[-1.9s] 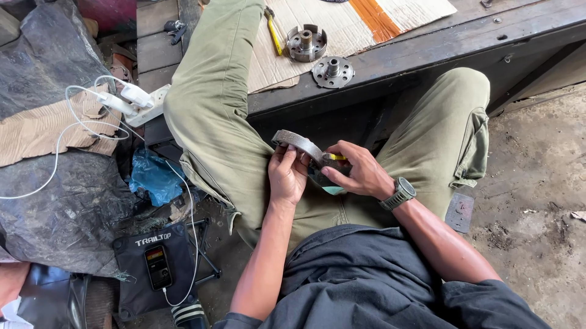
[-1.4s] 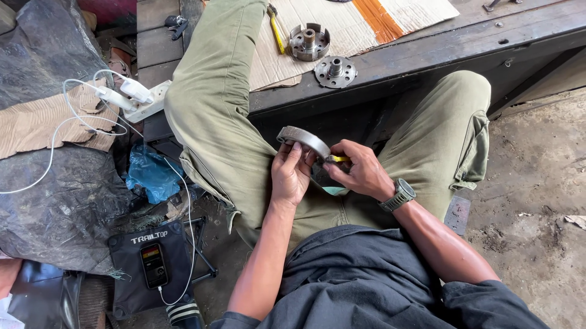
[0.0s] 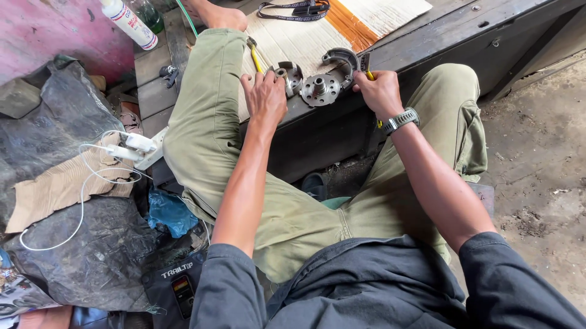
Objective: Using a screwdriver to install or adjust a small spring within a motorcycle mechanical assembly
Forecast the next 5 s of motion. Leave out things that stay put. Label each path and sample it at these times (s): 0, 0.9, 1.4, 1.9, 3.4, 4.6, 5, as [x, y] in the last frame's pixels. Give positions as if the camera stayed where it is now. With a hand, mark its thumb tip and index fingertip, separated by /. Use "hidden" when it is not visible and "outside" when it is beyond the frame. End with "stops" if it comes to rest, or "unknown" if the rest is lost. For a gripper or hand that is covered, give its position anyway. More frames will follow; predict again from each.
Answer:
yellow-handled wire brush: [369, 75] [371, 80] [371, 81] [364, 89] [355, 118] [344, 131] [347, 127]
slotted metal clutch drum: [287, 79] [288, 88] [271, 93] [283, 83] [322, 152] stops
perforated metal hub plate with shaft: [281, 75] [282, 77] [319, 61] [310, 67] stops
left hand: [278, 96]/[279, 90] [278, 78]/[272, 69] [319, 61]/[307, 50] [300, 99]/[285, 92] [303, 138]/[322, 133] [308, 139]/[322, 136] [316, 145]/[322, 128]
right hand: [355, 78]/[355, 88] [359, 80]/[368, 94] [358, 81]/[362, 93] [354, 94]/[351, 91] [356, 121]/[351, 114] [340, 131]/[337, 127] [342, 126]/[341, 121]

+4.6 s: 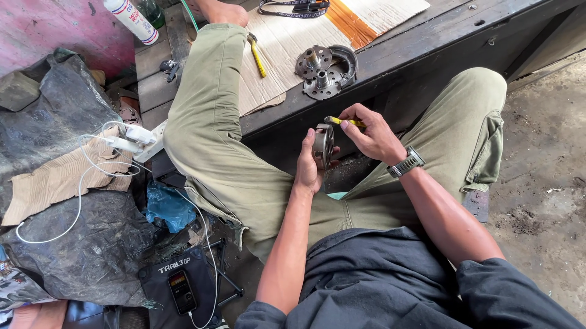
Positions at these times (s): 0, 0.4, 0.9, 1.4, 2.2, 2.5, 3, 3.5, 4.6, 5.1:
yellow-handled wire brush: [348, 122] [350, 118] [354, 119] [355, 122] [353, 122] [350, 124] [350, 122] [361, 118] [345, 127] [352, 123]
slotted metal clutch drum: [323, 146] [324, 144] [321, 138] [320, 137] [316, 142] [315, 144] [321, 143] [328, 140] [309, 144] [312, 141]
left hand: [311, 131]/[325, 130] [320, 137]/[325, 121] [316, 137]/[308, 119] [298, 133]/[305, 125] [307, 132]/[305, 135] [303, 130]/[304, 136] [309, 127]/[308, 138] [318, 122]/[315, 135] [302, 129]/[295, 136] [304, 128]/[299, 133]
right hand: [343, 122]/[340, 119] [345, 117]/[345, 113] [350, 118]/[348, 114] [348, 125]/[346, 121] [343, 127]/[341, 123] [341, 129]/[339, 126] [347, 123]/[343, 121] [355, 121]/[352, 117] [336, 134]/[335, 129] [342, 129]/[343, 123]

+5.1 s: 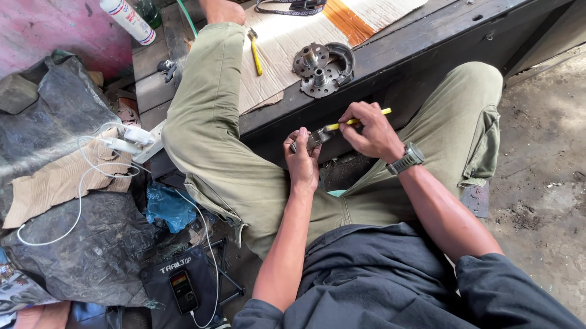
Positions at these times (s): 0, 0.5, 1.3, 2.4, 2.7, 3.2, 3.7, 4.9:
yellow-handled wire brush: [352, 122] [347, 129] [348, 139] [346, 141] [351, 137] [342, 145] stops
slotted metal clutch drum: [311, 141] [309, 145] [311, 156] [309, 156] [310, 155] [306, 159] stops
left hand: [303, 128]/[298, 133] [301, 130]/[298, 138] [296, 144]/[297, 150] [292, 143]/[295, 148] [294, 144]/[296, 150] [289, 141]/[301, 151] [288, 143]/[298, 152] [292, 143]/[295, 153]
right hand: [341, 128]/[342, 122] [336, 137]/[336, 134] [339, 145]/[340, 142] [337, 149]/[338, 146] [342, 144]/[343, 142] [330, 153]/[333, 152] [334, 152]/[337, 151] [333, 156]/[340, 157]

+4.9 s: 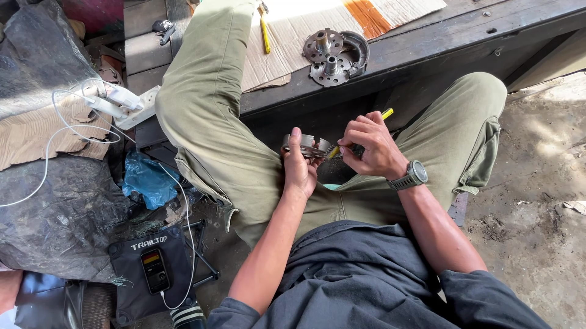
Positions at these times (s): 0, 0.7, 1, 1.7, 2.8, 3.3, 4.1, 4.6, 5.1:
yellow-handled wire brush: [353, 138] [353, 139] [351, 139] [349, 139] [349, 139] [350, 140] [350, 141] [347, 143] [341, 149]
left hand: [296, 129]/[295, 140] [302, 128]/[299, 140] [305, 128]/[299, 139] [300, 128]/[298, 141] [305, 127]/[295, 136] [308, 126]/[294, 131] [302, 128]/[287, 130] [299, 130]/[284, 128] [301, 133]/[277, 127]

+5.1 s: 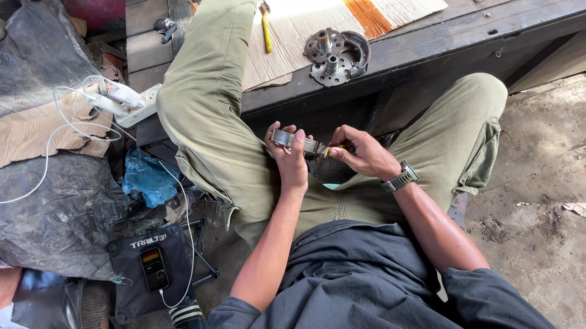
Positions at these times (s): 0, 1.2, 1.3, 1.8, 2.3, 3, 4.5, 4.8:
yellow-handled wire brush: [341, 148] [343, 141] [345, 140] [346, 142] [346, 140] [346, 140] [353, 141] [355, 140]
left hand: [301, 132]/[277, 126] [292, 135]/[277, 129] [292, 136]/[278, 130] [306, 139]/[282, 132] [299, 140]/[279, 132] [295, 139]/[278, 131] [277, 138]/[284, 131] [275, 138]/[283, 133]
right hand: [330, 150]/[336, 148] [334, 143]/[338, 139] [335, 141]/[340, 137] [335, 143]/[341, 140] [337, 141]/[344, 138] [334, 142]/[342, 139] [323, 151]/[334, 144] [329, 145]/[341, 139]

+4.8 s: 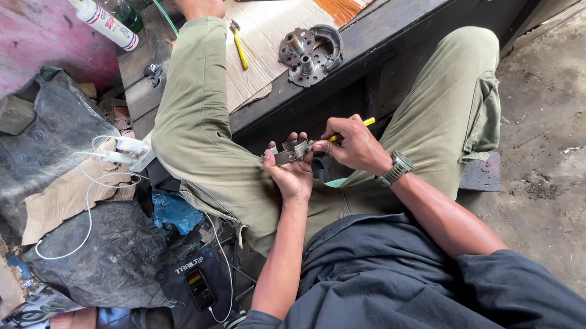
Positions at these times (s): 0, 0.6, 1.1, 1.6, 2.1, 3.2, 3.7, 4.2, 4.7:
left hand: [266, 151]/[274, 144] [272, 149]/[276, 142] [269, 149]/[275, 143] [273, 147]/[275, 142] [279, 146]/[273, 143] [281, 145]/[274, 142] [279, 145]/[274, 143] [279, 145]/[274, 142] [264, 148]/[287, 137]
right hand: [315, 148]/[325, 139] [309, 155]/[321, 146] [317, 145]/[327, 137] [313, 155]/[323, 145] [314, 148]/[325, 139] [316, 147]/[325, 139] [314, 157]/[324, 148] [313, 145]/[326, 137] [321, 135]/[330, 131]

